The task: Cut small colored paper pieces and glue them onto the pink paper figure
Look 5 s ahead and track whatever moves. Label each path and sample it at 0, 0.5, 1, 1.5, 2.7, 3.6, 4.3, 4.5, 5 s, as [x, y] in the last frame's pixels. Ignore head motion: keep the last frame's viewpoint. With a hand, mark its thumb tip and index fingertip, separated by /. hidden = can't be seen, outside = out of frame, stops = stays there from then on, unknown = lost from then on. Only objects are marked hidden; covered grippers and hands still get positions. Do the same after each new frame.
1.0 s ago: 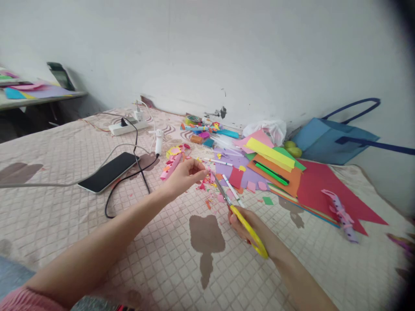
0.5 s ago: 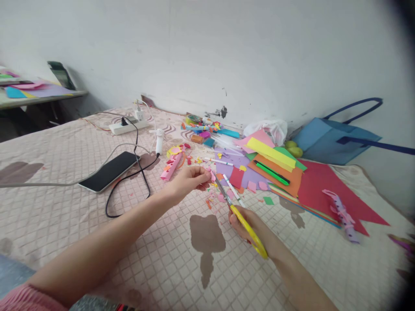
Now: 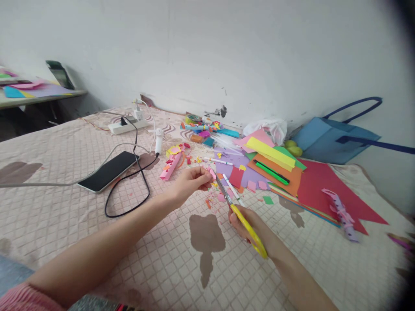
yellow and red handled scissors: [235, 211] [235, 210] [235, 210] [236, 210] [236, 211] [236, 211] [236, 210] [240, 204] [254, 194]
small pink paper flower cutout: [213, 175] [213, 174] [213, 174] [213, 173] [214, 174] [213, 174] [211, 174] [213, 178] [227, 202]
left hand: [213, 175]/[210, 181] [215, 175]/[211, 181] [216, 177]/[212, 181] [216, 176]/[212, 181] [215, 175]/[211, 179] [213, 174]/[211, 178] [212, 172]/[209, 177] [215, 176]/[211, 181] [230, 202]/[225, 207]
right hand: [225, 216]/[236, 225] [224, 216]/[234, 225] [224, 216]/[235, 225] [224, 215]/[236, 225] [224, 215]/[235, 225] [224, 215]/[234, 225] [225, 217]/[234, 224] [230, 206]/[237, 219] [235, 206]/[237, 204]

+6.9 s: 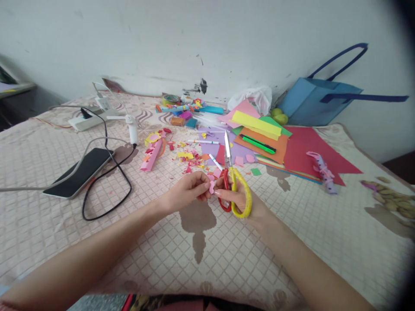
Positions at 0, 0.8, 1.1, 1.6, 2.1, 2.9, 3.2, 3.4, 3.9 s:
yellow and red handled scissors: [231, 173] [230, 174] [231, 173] [231, 173] [229, 174] [233, 172] [232, 172] [230, 172] [242, 166]
left hand: [214, 186]/[210, 190] [215, 188]/[212, 190] [213, 187]/[211, 187] [213, 184]/[210, 181] [212, 185]/[210, 180] [215, 190]/[211, 182] [215, 189]/[211, 184] [215, 189]/[211, 183] [187, 164]/[185, 162]
right hand: [215, 192]/[217, 189] [215, 192]/[218, 187] [215, 190]/[219, 187] [214, 189]/[219, 186] [215, 191]/[217, 186] [215, 186]/[221, 184] [215, 186]/[221, 185] [212, 186]/[219, 186] [224, 176]/[230, 179]

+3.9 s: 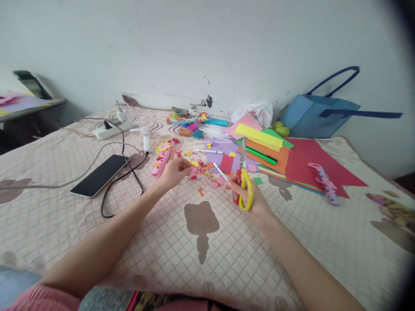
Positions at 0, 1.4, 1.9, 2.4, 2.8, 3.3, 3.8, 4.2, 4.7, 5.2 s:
yellow and red handled scissors: [243, 174] [249, 171] [249, 170] [252, 170] [255, 169] [252, 169] [244, 173] [241, 176] stops
left hand: [194, 170]/[192, 169] [221, 178]/[218, 177] [222, 168]/[222, 168] [224, 172]/[224, 171] [221, 179]/[220, 176] [224, 171]/[224, 167] [218, 181]/[220, 169] [214, 191]/[222, 190] [221, 192]/[218, 191] [218, 188]/[215, 188]
right hand: [227, 182]/[232, 185] [233, 178]/[236, 182] [232, 178]/[236, 180] [235, 177]/[239, 179] [238, 175]/[242, 180] [234, 176]/[239, 179] [227, 184]/[231, 183] [224, 186]/[228, 185] stops

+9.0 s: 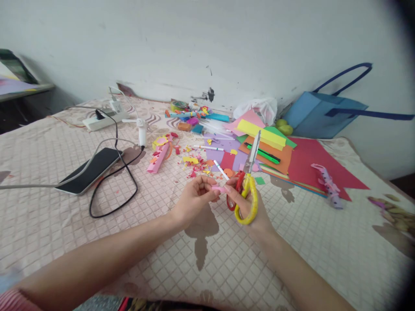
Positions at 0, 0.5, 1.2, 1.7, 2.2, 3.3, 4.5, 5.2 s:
yellow and red handled scissors: [247, 177] [245, 177] [245, 177] [244, 177] [244, 176] [241, 178] [240, 178] [236, 182]
left hand: [221, 190]/[216, 186] [222, 193]/[217, 185] [222, 190]/[217, 196] [221, 187]/[215, 195] [224, 195]/[217, 202] [223, 195]/[215, 202] [222, 193]/[214, 198] [220, 198]/[214, 202]

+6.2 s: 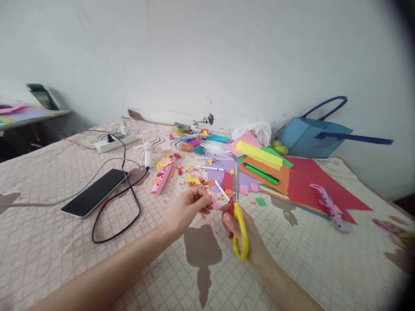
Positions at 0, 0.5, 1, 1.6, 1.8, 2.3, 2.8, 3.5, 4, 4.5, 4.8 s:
yellow and red handled scissors: [237, 208] [243, 202] [241, 201] [238, 205] [229, 213] [221, 218] [216, 220] stops
small pink paper square: [211, 198] [222, 213] [221, 219] [214, 205] [210, 196] [201, 183] [198, 184] stops
left hand: [213, 196]/[209, 202] [224, 216]/[217, 220] [222, 219]/[216, 222] [217, 203]/[212, 208] [210, 193]/[208, 199] [200, 184]/[202, 188] stops
right hand: [223, 214]/[222, 215] [224, 212]/[228, 210] [222, 213]/[227, 209] [223, 212]/[225, 217] [220, 218]/[226, 232] [212, 224]/[216, 233] [205, 226]/[212, 234] [205, 228]/[212, 234] [205, 228]/[209, 232] [205, 226]/[210, 234] [205, 225]/[212, 235]

